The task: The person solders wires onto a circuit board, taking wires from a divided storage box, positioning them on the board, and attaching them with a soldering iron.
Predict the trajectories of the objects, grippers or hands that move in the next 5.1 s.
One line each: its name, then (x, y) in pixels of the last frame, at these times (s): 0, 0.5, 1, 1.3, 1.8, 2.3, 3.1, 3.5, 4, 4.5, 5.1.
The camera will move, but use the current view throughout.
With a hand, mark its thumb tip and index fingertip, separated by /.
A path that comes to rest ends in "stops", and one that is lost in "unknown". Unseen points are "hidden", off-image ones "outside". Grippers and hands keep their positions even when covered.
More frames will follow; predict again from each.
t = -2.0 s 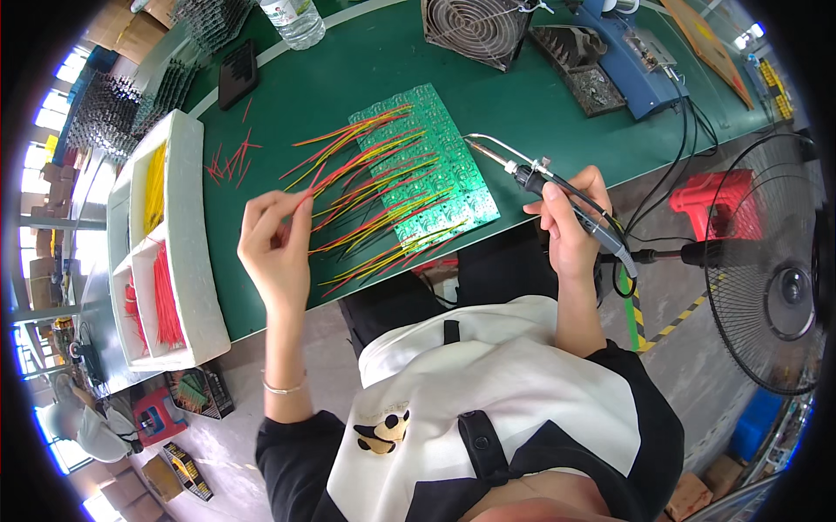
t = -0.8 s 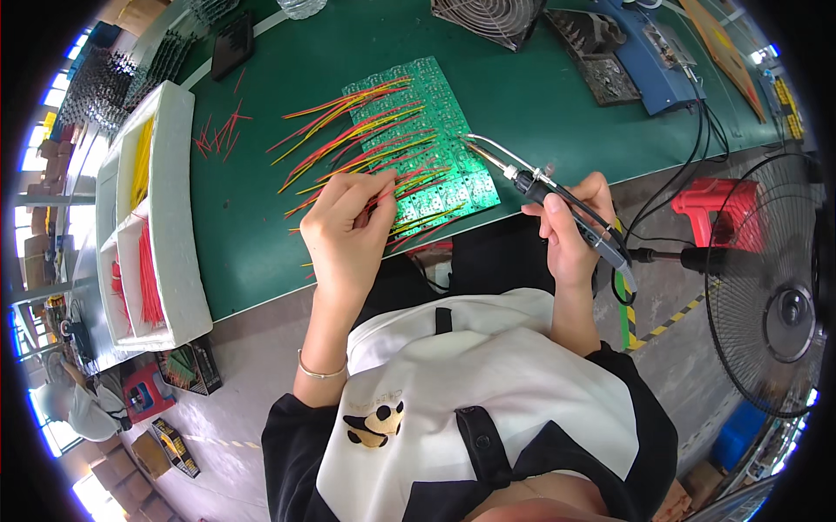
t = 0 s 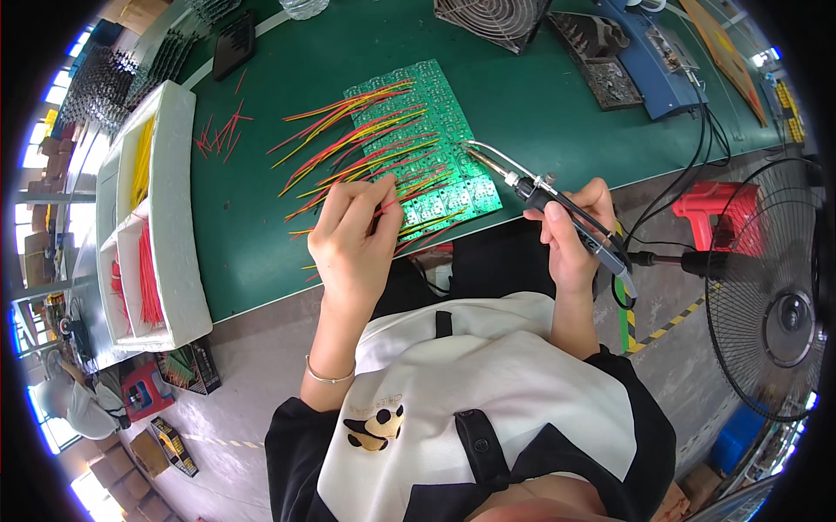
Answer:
soldering iron with solder feed tube: (546, 202) (546, 203) (547, 202) (545, 202) (549, 208) (551, 215) (561, 213) (572, 210) (571, 211) (554, 175) (549, 179)
green circuit board with attached wires: (423, 149) (423, 149) (423, 149) (423, 149) (423, 149) (423, 149) (423, 149) (423, 149) (414, 131) (396, 100) (393, 98)
short red wire: (408, 183) (408, 184) (408, 185) (406, 187) (401, 200) (403, 201) (404, 201) (401, 199) hidden hidden hidden
left hand: (386, 198)/(390, 180) (386, 197)/(388, 183) (388, 194)/(393, 182) (387, 196)/(392, 180) (389, 198)/(394, 181) (387, 200)/(395, 183) (394, 202)/(396, 183) (383, 202)/(385, 180) (430, 211)/(416, 207) (410, 161)/(398, 159) (393, 154)/(396, 143)
right hand: (550, 202)/(571, 211) (549, 202)/(570, 210) (548, 202)/(570, 210) (547, 202)/(569, 210) (554, 206)/(573, 214) (556, 212)/(579, 218) (568, 210)/(585, 215) (584, 213)/(594, 215) (583, 209)/(594, 215) (561, 170)/(577, 182) (553, 179)/(575, 186)

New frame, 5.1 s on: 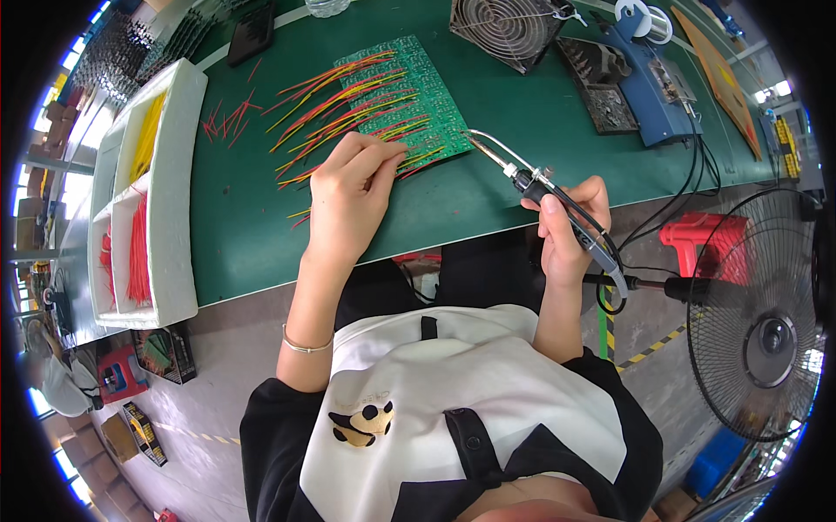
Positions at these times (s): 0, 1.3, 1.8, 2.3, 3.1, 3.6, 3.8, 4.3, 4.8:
soldering iron with solder feed tube: (543, 194) (527, 193) (527, 196) (523, 206) (545, 194) (562, 156) (567, 126) (563, 124) (557, 128)
green circuit board with attached wires: (402, 103) (402, 103) (402, 103) (402, 103) (402, 103) (401, 108) (419, 126) (422, 157) (422, 157)
left hand: (397, 157)/(401, 147) (392, 158)/(398, 151) (392, 157)/(400, 150) (395, 157)/(401, 150) (394, 159)/(395, 146) (417, 174)/(406, 145) (432, 203)/(425, 175) (405, 231)/(391, 180) (249, 103)/(239, 100)
right hand: (547, 194)/(567, 203) (528, 195)/(551, 201) (530, 197)/(552, 205) (519, 209)/(548, 218) (552, 201)/(570, 207) (566, 153)/(577, 165) (571, 122)/(578, 140) (561, 122)/(572, 139) (555, 124)/(565, 136)

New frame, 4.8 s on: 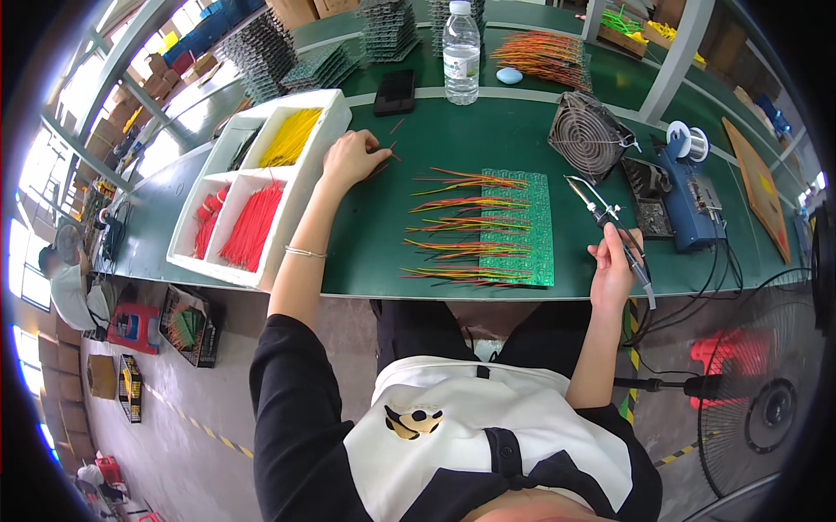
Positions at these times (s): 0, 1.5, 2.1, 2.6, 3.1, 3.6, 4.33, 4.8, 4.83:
soldering iron with solder feed tube: (611, 230) (606, 232) (601, 235) (591, 244) (590, 244) (590, 244) (592, 242) (601, 261) (600, 264)
short red wire: (391, 155) (488, 144) (514, 177) (527, 199) (531, 198) (530, 198) (527, 197) (531, 194) (534, 198)
left hand: (383, 151)/(374, 145) (479, 144)/(481, 141) (503, 178)/(505, 175) (513, 199)/(520, 195) (514, 203)/(520, 197) (514, 202)/(520, 195) (516, 202)/(521, 197) stops
right hand: (610, 226)/(616, 236) (603, 227)/(614, 243) (593, 227)/(604, 242) (587, 234)/(599, 250) (587, 235)/(599, 250) (588, 235)/(599, 252) (594, 235)/(604, 252) (603, 256)/(613, 273) (603, 259)/(613, 276)

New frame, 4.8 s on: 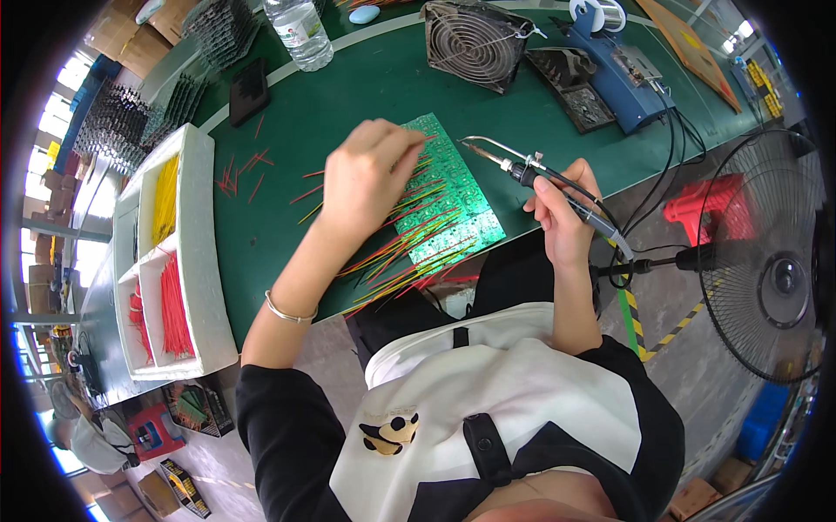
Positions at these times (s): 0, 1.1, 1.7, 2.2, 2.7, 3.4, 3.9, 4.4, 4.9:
soldering iron with solder feed tube: (539, 183) hidden (528, 196) (541, 192) (559, 196) (539, 175) (529, 174) (525, 180) (522, 181)
green circuit board with attached wires: (435, 193) (435, 193) (435, 193) (435, 193) (431, 195) (415, 158) stops
short red wire: (430, 138) (442, 162) (443, 161) (441, 160) hidden hidden hidden hidden hidden
left hand: (412, 145)/(417, 137) (428, 172)/(432, 164) (428, 172)/(431, 165) (428, 170)/(432, 162) (390, 187)/(397, 177) (428, 177)/(434, 171) (424, 159)/(426, 151) (425, 160)/(427, 151) unknown

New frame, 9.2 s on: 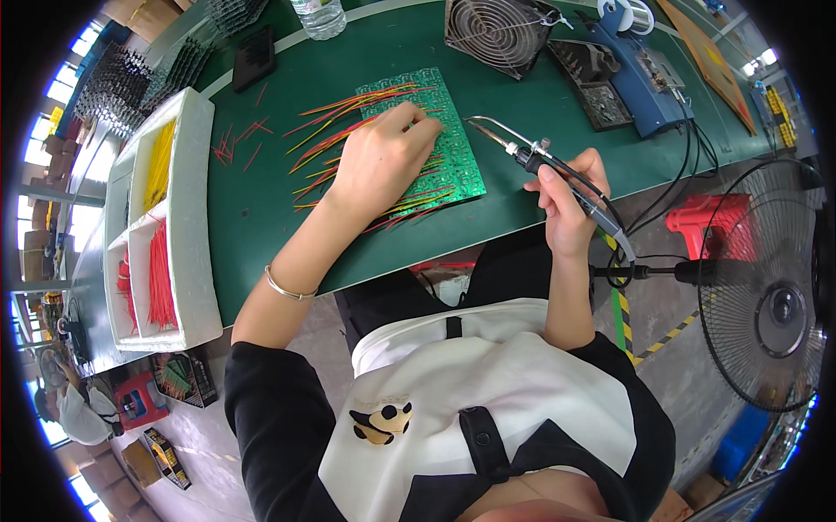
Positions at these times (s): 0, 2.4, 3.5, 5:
green circuit board with attached wires: (422, 141) (421, 143) (415, 138) (410, 122)
left hand: (429, 139)/(434, 131) (434, 143)/(441, 136) (444, 201)/(427, 132) (252, 104)/(246, 101)

